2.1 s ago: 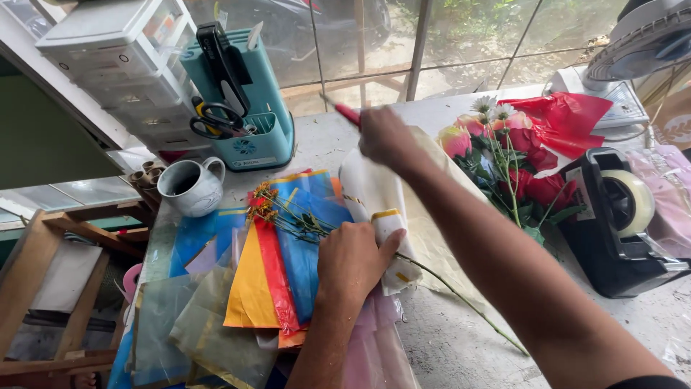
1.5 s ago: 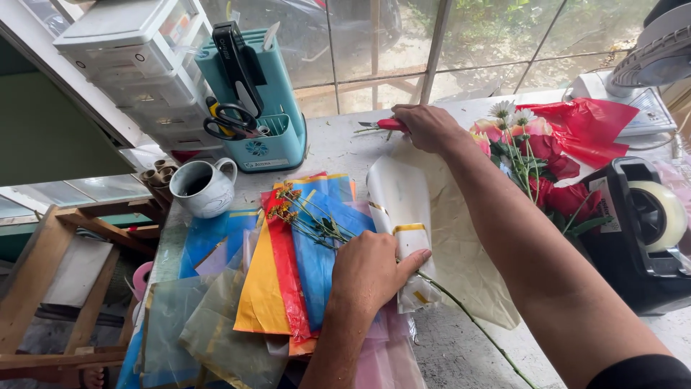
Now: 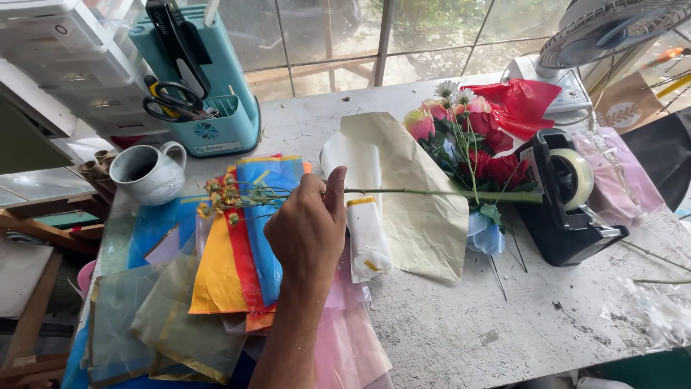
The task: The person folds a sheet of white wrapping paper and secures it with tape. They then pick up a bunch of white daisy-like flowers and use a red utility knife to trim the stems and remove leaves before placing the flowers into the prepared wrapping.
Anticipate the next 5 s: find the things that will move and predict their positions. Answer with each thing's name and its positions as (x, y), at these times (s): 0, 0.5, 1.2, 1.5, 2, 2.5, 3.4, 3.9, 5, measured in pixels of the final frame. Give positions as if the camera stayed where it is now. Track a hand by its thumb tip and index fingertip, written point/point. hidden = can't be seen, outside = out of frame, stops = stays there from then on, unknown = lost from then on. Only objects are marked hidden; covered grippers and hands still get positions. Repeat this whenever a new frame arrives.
red utility knife: hidden (445, 207) (418, 201) (411, 202) (412, 203) (411, 200) (426, 175) (408, 203) (402, 201)
orange daisy flower sprig: (257, 197) (261, 191) (271, 252) (276, 259) (279, 262) (279, 266) (287, 277) (280, 260) (281, 276)
left hand: (344, 172)/(323, 200) (365, 185)/(333, 198) (388, 180)/(374, 180) (385, 182)/(377, 179) (383, 185)/(380, 183) (383, 184)/(379, 183) (383, 190)/(383, 184) (370, 183)/(371, 180) (367, 190)/(367, 194)
right hand: (646, 260)/(651, 269) (392, 205)/(421, 230) (420, 210)/(410, 209) (409, 209)/(404, 203) (411, 211)/(410, 209) (407, 204)/(408, 211) (428, 181)/(426, 203) (405, 211)/(404, 203) (398, 206)/(403, 211)

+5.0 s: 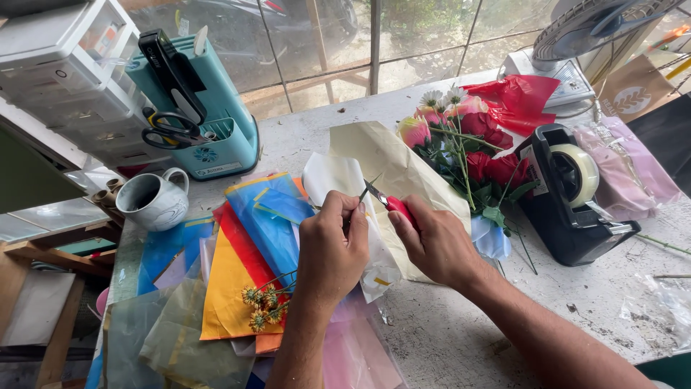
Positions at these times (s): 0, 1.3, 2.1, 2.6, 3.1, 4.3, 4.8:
red utility knife: (398, 210) (399, 209) (406, 191) (406, 203) (458, 168) (402, 212) (436, 174)
orange daisy flower sprig: (279, 296) (274, 288) (273, 295) (257, 257) (262, 277) (277, 292) (277, 295)
left hand: (359, 203)/(359, 208) (360, 202)/(361, 199) (359, 205)/(358, 203) (349, 198)/(351, 197) (350, 200)/(354, 194) (362, 215)/(361, 214) (361, 223)/(363, 219)
right hand: (394, 216)/(400, 219) (396, 217)/(401, 215) (404, 198)/(405, 209) (405, 201)/(388, 218) (449, 171)/(434, 174) (395, 217)/(402, 216) (425, 177)/(437, 192)

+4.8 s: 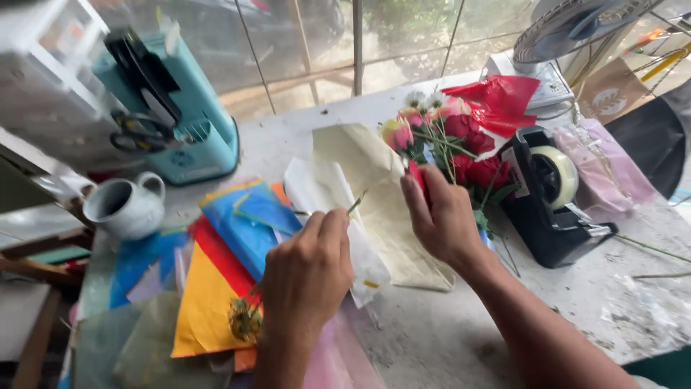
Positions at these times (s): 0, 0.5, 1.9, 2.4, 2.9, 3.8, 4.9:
red utility knife: (417, 178) (401, 230) (391, 277) stops
orange daisy flower sprig: (253, 308) (248, 309) (252, 301) (251, 303) (253, 302) (241, 278) (383, 182)
long green stem piece: (445, 142) (445, 142) (442, 146) hidden hidden (612, 289) (612, 289)
left hand: (341, 230)/(343, 226) (336, 225)/(325, 217) (348, 224)/(322, 226) (346, 223)/(326, 220) (355, 229)/(338, 224) (335, 218)/(332, 211) (376, 226)/(367, 210)
right hand: (406, 182)/(419, 196) (387, 189)/(377, 217) (455, 162)/(459, 142) unknown

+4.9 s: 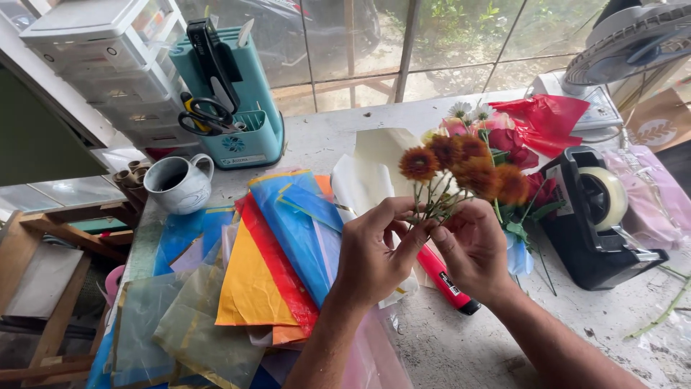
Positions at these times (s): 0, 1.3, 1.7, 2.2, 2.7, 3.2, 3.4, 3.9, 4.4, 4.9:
red utility knife: (444, 278) (444, 278) (444, 278) (444, 278) (444, 278) (444, 278) (444, 278) (444, 278) (444, 278) (442, 252)
orange daisy flower sprig: (451, 178) (470, 113) (502, 142) stops
left hand: (433, 222)/(425, 206) (429, 218)/(418, 193) (390, 219)/(376, 205) (381, 216)/(390, 201) (385, 213)/(395, 200) (387, 206)/(394, 197) (387, 202)/(393, 194) (388, 198)/(411, 202) (387, 194)/(385, 188) (383, 203)/(372, 193)
right hand: (435, 228)/(444, 207) (481, 193)/(492, 169) (485, 189)/(507, 161) (388, 294)/(385, 265) (407, 269)/(402, 264) (469, 221)/(480, 191) (398, 276)/(435, 206) (402, 271)/(464, 190) (441, 224)/(451, 202) (434, 259)/(438, 265)

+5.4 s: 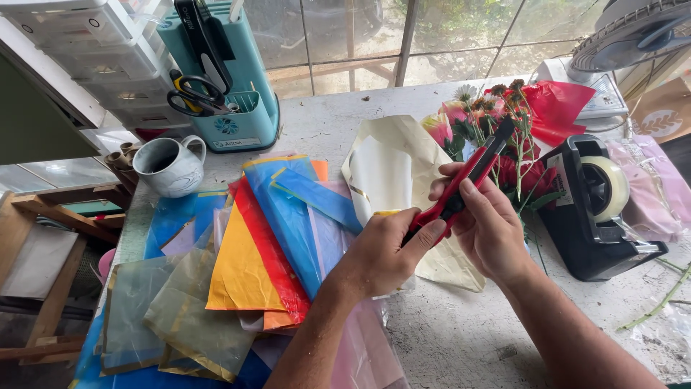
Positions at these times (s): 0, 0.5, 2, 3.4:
red utility knife: (462, 185) (470, 182) (291, 102) (248, 94)
left hand: (443, 221)/(430, 240) (440, 216)/(431, 216) (396, 209)/(382, 216) (410, 222)/(371, 179)
right hand: (466, 186)/(443, 169) (455, 198)/(446, 178) (307, 122)/(301, 96) (415, 219)/(420, 230)

